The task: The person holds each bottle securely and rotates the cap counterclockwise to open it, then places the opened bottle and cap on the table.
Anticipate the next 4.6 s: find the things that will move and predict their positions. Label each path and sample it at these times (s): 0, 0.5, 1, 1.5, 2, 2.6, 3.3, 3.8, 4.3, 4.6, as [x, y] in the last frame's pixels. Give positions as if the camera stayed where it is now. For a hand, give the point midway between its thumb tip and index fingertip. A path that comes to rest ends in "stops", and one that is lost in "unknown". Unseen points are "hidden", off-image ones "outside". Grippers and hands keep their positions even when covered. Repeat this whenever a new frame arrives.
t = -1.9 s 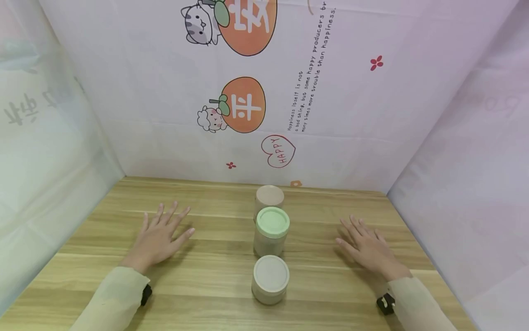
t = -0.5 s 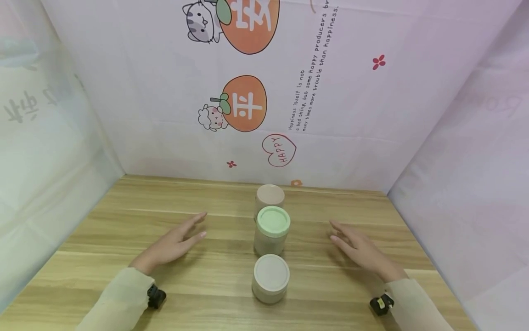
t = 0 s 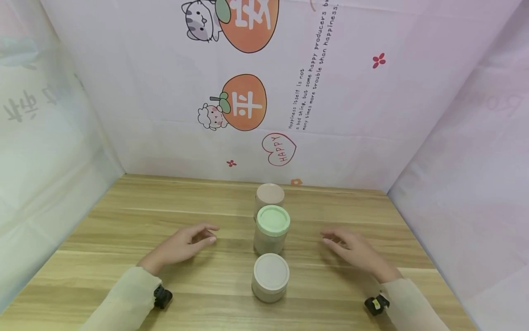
left hand: [221, 234] [233, 242] [246, 258] [256, 270] [271, 279] [277, 279] stops
right hand: [328, 237] [318, 243] [302, 253] [291, 259] [281, 269] [272, 272] [269, 275] [269, 275] [277, 277] [272, 277]

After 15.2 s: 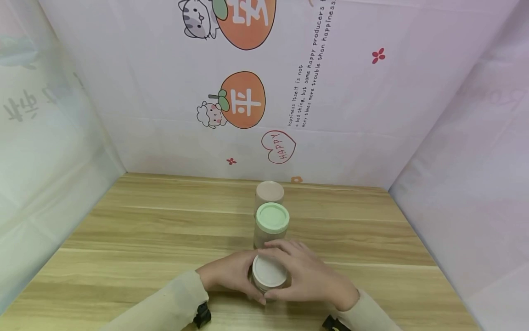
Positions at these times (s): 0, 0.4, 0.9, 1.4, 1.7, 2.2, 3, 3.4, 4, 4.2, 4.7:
beige jar lid: [269, 269] [270, 270] [269, 269] [269, 269] [270, 268] [272, 266] [278, 264] [283, 264] [289, 264] [291, 264] [297, 262]
right hand: [267, 274] [264, 272] [264, 272] [264, 271] [265, 270] [265, 268] [271, 263] [277, 263] [283, 263] [285, 264] [294, 262]

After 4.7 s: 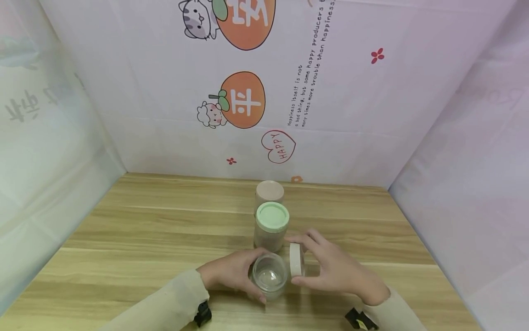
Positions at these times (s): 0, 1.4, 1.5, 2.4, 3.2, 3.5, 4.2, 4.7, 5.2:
beige jar lid: [297, 261] [306, 279] [305, 279] [309, 286] stops
left hand: [276, 279] [276, 279] [276, 279] [277, 278] [276, 276] [272, 270] [260, 231] [273, 224] [280, 223]
right hand: [294, 260] [310, 274] [310, 274] [313, 285] [311, 280] stops

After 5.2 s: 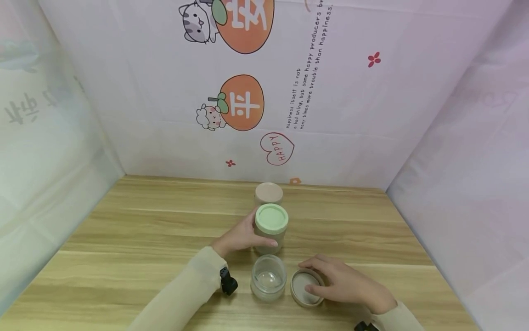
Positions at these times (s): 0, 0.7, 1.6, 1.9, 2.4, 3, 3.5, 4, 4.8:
right hand: [308, 277] [309, 263] [295, 227] [285, 223] [268, 221] [266, 218] [266, 217] [266, 219] [265, 227]

